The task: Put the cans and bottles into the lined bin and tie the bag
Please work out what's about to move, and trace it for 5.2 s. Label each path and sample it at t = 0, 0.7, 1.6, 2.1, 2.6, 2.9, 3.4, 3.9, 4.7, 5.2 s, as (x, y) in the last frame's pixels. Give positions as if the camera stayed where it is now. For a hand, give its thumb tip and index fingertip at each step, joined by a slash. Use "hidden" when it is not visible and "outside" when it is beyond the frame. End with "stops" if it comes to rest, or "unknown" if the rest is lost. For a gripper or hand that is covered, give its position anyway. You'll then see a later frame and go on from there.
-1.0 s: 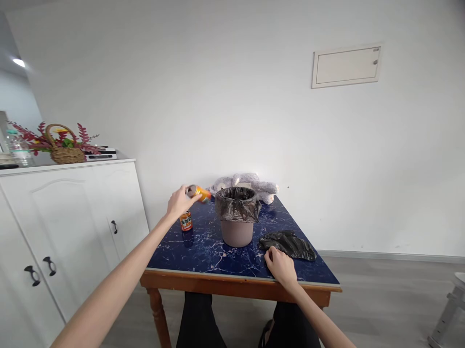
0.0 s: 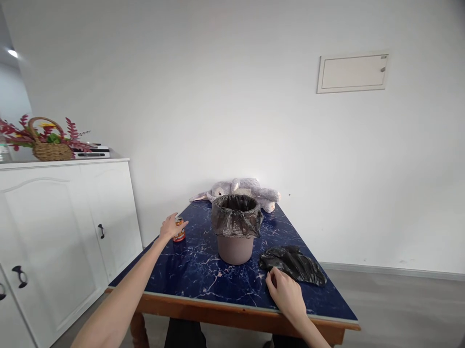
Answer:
orange-red can with printed label: (179, 231) (236, 194) (231, 218) (231, 218) hidden hidden hidden hidden hidden hidden
filled black trash bag: (236, 217) (236, 217) (238, 227) (232, 226) (230, 210) (233, 207) (234, 222) (236, 210) (234, 232) (235, 218)
left hand: (185, 220)/(179, 214) (232, 189)/(223, 173) (245, 230)/(237, 226) (205, 219)/(206, 223) unknown
right hand: (271, 273)/(271, 281) (272, 273)/(272, 280) (260, 268)/(264, 275) unknown

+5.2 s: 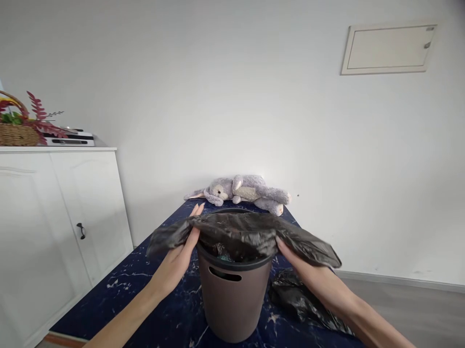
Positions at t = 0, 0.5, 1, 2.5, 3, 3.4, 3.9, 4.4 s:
filled black trash bag: (238, 237) (235, 219) (233, 230) (232, 244) (239, 230) (242, 230) (239, 231) (234, 233)
left hand: (197, 229)/(206, 216) (196, 179)/(205, 182) (246, 200)/(240, 192) (248, 213)/(244, 196) (247, 218)/(239, 195) (237, 209)/(235, 221) (232, 195)/(239, 218) (230, 195)/(226, 209)
right hand: (280, 243)/(273, 233) (280, 179)/(270, 182) (226, 211)/(238, 216) (207, 216)/(209, 220) (221, 186)/(222, 196) (236, 198)/(243, 207) (258, 204)/(246, 196) (249, 217)/(239, 213)

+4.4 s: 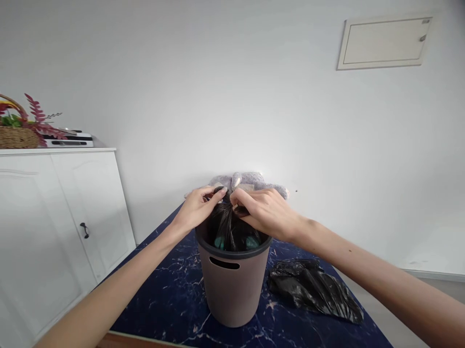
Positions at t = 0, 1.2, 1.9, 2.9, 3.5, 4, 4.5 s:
filled black trash bag: (232, 226) (232, 224) (303, 171) (292, 229) (298, 231) (294, 229) (294, 229)
empty black trash bag: (315, 288) (315, 288) (315, 288) (315, 288) (315, 288) (315, 288) (310, 279)
mauve plastic bin: (233, 277) (233, 277) (234, 264) (208, 235) (207, 234) stops
left hand: (228, 191)/(225, 204) (208, 203)/(208, 198) (231, 264)/(219, 250) (218, 230)/(211, 222) (188, 231)/(167, 210) (196, 260)/(179, 234) (205, 267)/(188, 240)
right hand: (246, 211)/(236, 207) (231, 199)/(236, 204) (325, 134)/(326, 133) (300, 218)/(301, 214) (315, 230)/(316, 223) (314, 243)/(321, 226) (330, 284)/(332, 261)

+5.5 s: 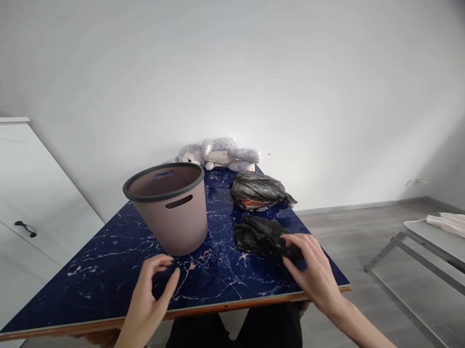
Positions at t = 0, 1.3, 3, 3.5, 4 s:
empty black trash bag: (264, 239) (238, 278) (219, 239) (230, 250) (228, 109)
left hand: (179, 270)/(172, 259) (206, 251)/(203, 272) unknown
right hand: (286, 253)/(279, 240) (258, 290)/(261, 275) (267, 213)/(272, 210) (263, 208)/(252, 197) (274, 175)/(264, 160)

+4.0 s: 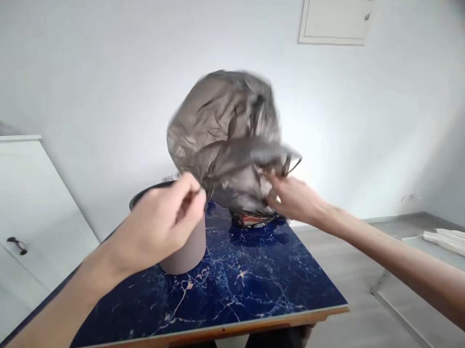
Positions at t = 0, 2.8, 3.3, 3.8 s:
empty black trash bag: (229, 140) hidden hidden (211, 254)
mauve plastic bin: (182, 244) (170, 249) (175, 262) (157, 250)
left hand: (203, 207)/(188, 215) (161, 252)/(154, 221) (176, 284)/(181, 259) (142, 236)/(131, 211)

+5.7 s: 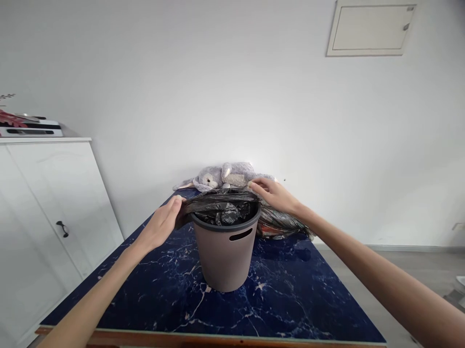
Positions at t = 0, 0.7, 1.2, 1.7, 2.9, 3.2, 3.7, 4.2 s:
empty black trash bag: (222, 208) (228, 226) (232, 227) (230, 229) (329, 237) (334, 238) stops
mauve plastic bin: (225, 247) (225, 247) (225, 247) (227, 270) (314, 275) (306, 272) stops
left hand: (183, 200)/(189, 209) (206, 269)/(207, 273) (198, 238)/(177, 205) (207, 252)/(190, 214) (188, 261)/(188, 257) (191, 268)/(191, 263) (197, 281)/(199, 261) (197, 279)/(199, 259)

